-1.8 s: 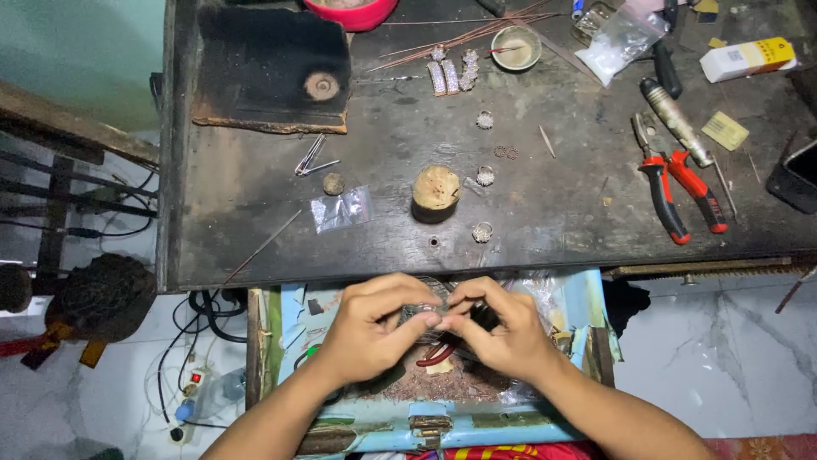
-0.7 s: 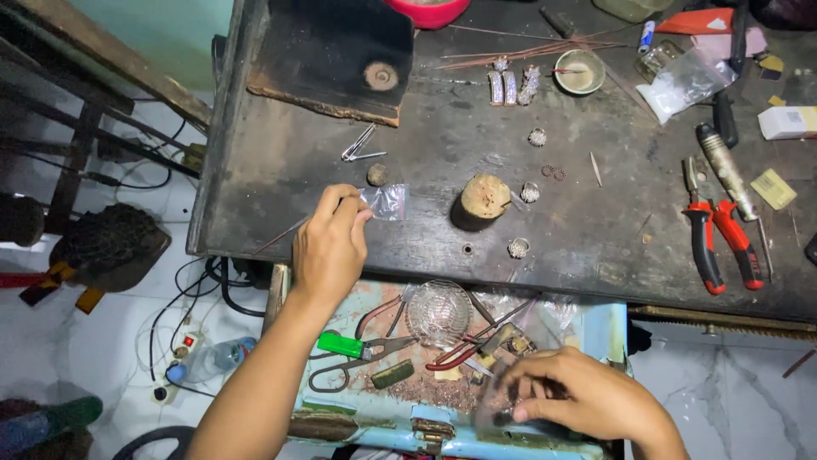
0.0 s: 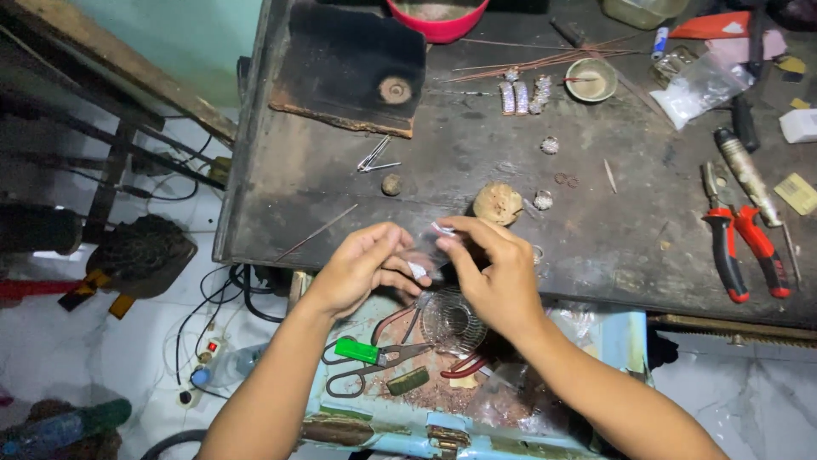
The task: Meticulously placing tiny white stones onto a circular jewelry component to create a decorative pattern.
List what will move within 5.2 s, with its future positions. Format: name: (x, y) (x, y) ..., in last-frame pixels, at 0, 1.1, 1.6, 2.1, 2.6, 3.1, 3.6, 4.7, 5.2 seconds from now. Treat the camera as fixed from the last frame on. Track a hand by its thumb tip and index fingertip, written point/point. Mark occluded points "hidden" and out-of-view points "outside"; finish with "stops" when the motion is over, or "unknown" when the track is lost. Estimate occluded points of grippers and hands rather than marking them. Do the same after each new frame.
small clear zip bag with red seal: (425, 253) (399, 248) (401, 250) (398, 239) (396, 235) (397, 234) (402, 232) stops
bunch of tiny white stones: (416, 270) (379, 250) (388, 251) (379, 242) (391, 243) (403, 243) (416, 244) stops
left hand: (400, 230)/(415, 247) (378, 232)/(383, 229) (384, 236)/(390, 232) (369, 228)/(377, 223) (366, 223)/(370, 217) (365, 221)/(371, 215) (372, 220)/(372, 202) (369, 224)/(373, 198) (395, 251)/(397, 198)
right hand: (441, 239)/(439, 221) (423, 256)/(420, 257) (421, 253)/(425, 262) (430, 269)/(450, 222) (409, 315)/(451, 216) (406, 321)/(447, 220) (406, 322)/(446, 221) (408, 324)/(437, 224) (407, 322)/(439, 222)

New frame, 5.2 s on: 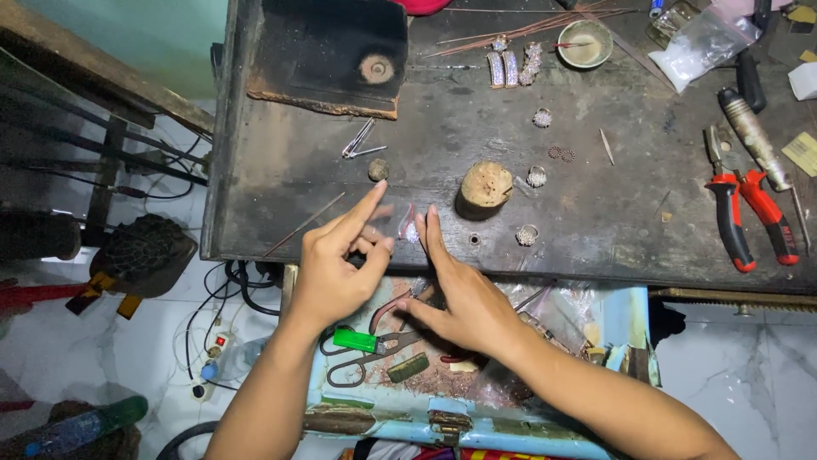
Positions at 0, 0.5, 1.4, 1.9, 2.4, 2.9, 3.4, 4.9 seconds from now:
small clear zip bag with red seal: (393, 222) (390, 219) (388, 215) (377, 210) (331, 181) (315, 171) stops
thin metal pick with reddish end: (306, 222) (306, 222) (306, 222) (306, 222) (306, 222) (306, 222) (323, 215) hidden
small brown wax lump: (378, 170) (378, 170) (378, 170) (378, 170) (378, 170) (378, 170) (378, 170) (402, 174)
left hand: (383, 239)/(381, 185) (390, 232)/(369, 167) (372, 221)/(369, 173) (352, 207)/(358, 166) (308, 194)/(291, 154) (314, 197)/(308, 191) (326, 209)/(322, 215) (399, 185)/(404, 172)
right hand: (400, 312)/(428, 207) (403, 314)/(428, 210) (408, 309)/(429, 212) (408, 308)/(428, 209) (401, 289)/(433, 190) (397, 281)/(417, 186) (402, 286)/(409, 196) (434, 280)/(430, 204)

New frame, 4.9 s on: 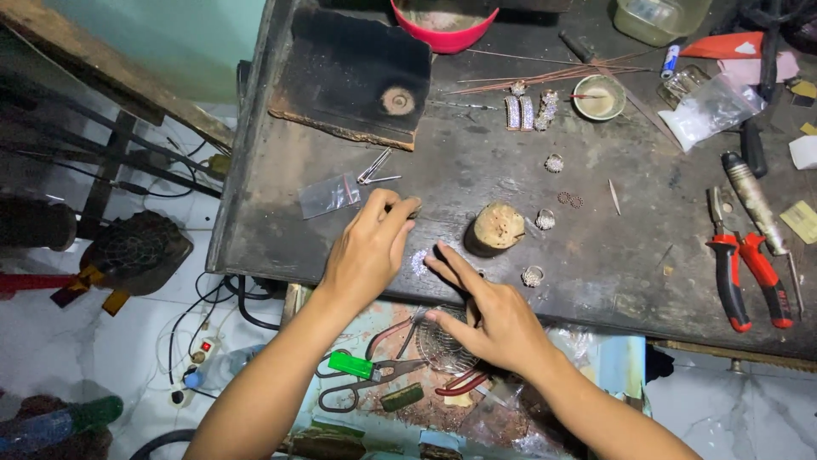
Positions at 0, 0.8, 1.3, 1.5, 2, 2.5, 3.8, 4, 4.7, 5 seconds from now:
round stone-studded ring: (532, 276) (532, 276) (532, 276) (532, 276) (532, 276) (532, 276) (524, 281) (541, 248) (500, 280) (498, 286)
left hand: (409, 221)/(415, 208) (385, 229)/(408, 215) (380, 238)/(403, 222) (378, 263)/(397, 252) (384, 282)/(398, 276) (385, 282)/(399, 277) (391, 277)/(408, 270) (422, 267)/(444, 258) (469, 300)/(495, 285) (463, 300)/(490, 287)
right hand: (435, 319)/(438, 243) (437, 311)/(440, 246) (434, 312)/(438, 245) (433, 314)/(437, 245) (434, 313)/(439, 248) (447, 291)/(449, 259) (524, 291)/(519, 268) (529, 258)/(543, 233) (499, 291)/(508, 272) (495, 299)/(506, 277)

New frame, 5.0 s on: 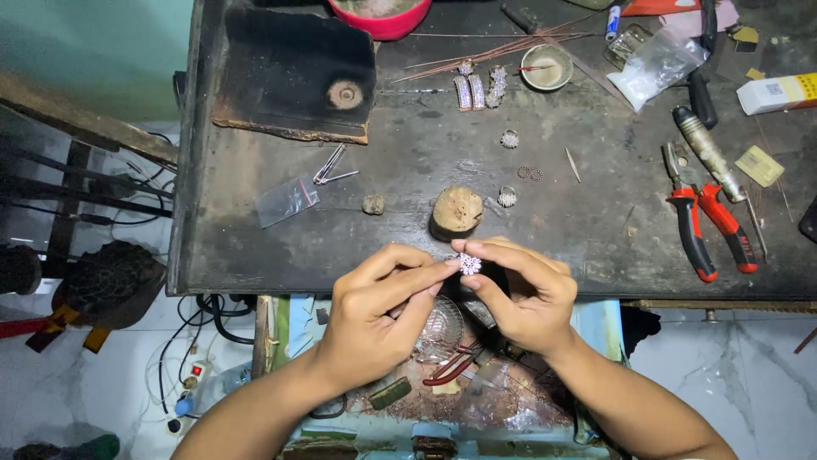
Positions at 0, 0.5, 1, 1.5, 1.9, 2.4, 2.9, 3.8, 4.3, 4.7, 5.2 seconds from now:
round stone-studded ring: (468, 263) (467, 264) (465, 265) (463, 266) (463, 265) (463, 266) (461, 269) (468, 279) (474, 283) stops
left hand: (428, 281)/(452, 264) (430, 279)/(451, 261) (430, 278)/(450, 260) (429, 277)/(448, 259) (425, 279)/(447, 260) (424, 278)/(447, 264) (434, 279)/(451, 281) (446, 292)/(459, 298) (446, 305)/(462, 292) (448, 304)/(460, 294) (448, 304)/(459, 299)
right hand: (463, 276)/(470, 252) (461, 276)/(467, 250) (459, 275)/(466, 251) (460, 274)/(464, 250) (461, 274)/(467, 249) (462, 277)/(470, 263) (457, 277)/(464, 262) (474, 278)/(474, 285) (481, 290)/(487, 288) (481, 286)/(484, 295) (483, 286)/(486, 303)

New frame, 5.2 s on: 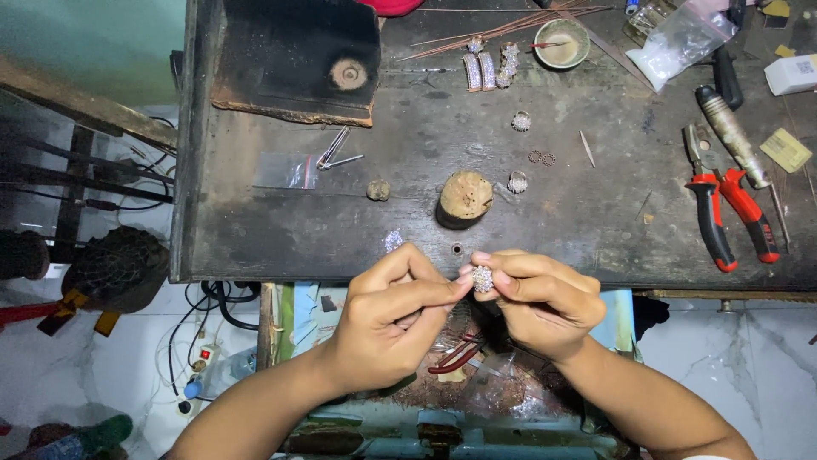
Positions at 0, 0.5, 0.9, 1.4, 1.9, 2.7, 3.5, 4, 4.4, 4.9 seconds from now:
left hand: (455, 294)/(467, 289) (440, 293)/(464, 281) (434, 290)/(457, 272) (444, 284)/(459, 268) (447, 288)/(466, 270) (440, 276)/(466, 265) (441, 283)/(459, 274) (438, 282)/(459, 282) stops
right hand: (492, 275)/(495, 292) (487, 278)/(492, 296) (485, 278)/(494, 294) (471, 287)/(498, 291) (481, 287)/(504, 289) (484, 282)/(505, 271) (490, 275)/(496, 296) (488, 286)/(496, 301) stops

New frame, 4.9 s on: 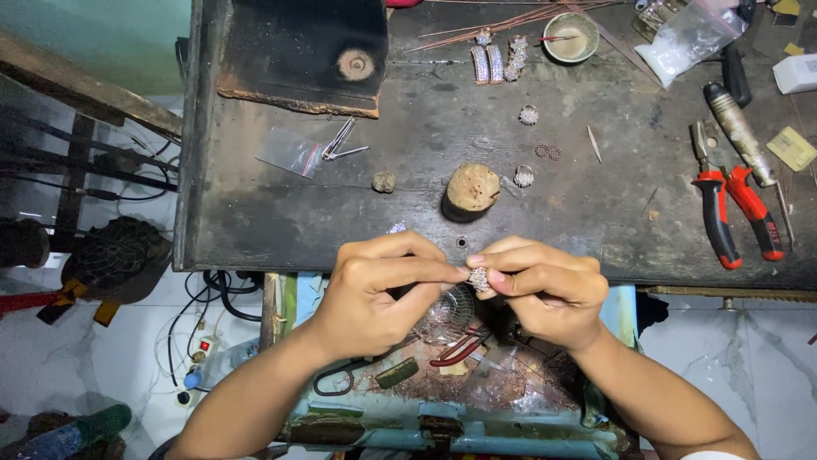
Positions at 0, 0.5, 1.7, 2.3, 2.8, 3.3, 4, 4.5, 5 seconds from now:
round stone-studded ring: (479, 279) (477, 274) (498, 226) (496, 224) (496, 225) (491, 233) (499, 240) (494, 245) (490, 246)
left hand: (440, 272)/(464, 276) (449, 275)/(461, 274) (354, 215)/(373, 198) (367, 246)/(382, 237) (368, 246)/(381, 240) (369, 244)/(384, 234) (453, 260)/(482, 241) (450, 263)/(482, 243) (446, 261)/(477, 242)
right hand: (492, 278)/(496, 291) (482, 270)/(485, 287) (499, 236)/(513, 223) (498, 235)/(513, 217) (492, 237)/(505, 216) (487, 243)/(502, 222) (497, 255)/(514, 233) (488, 262)/(505, 242) (486, 261)/(504, 246)

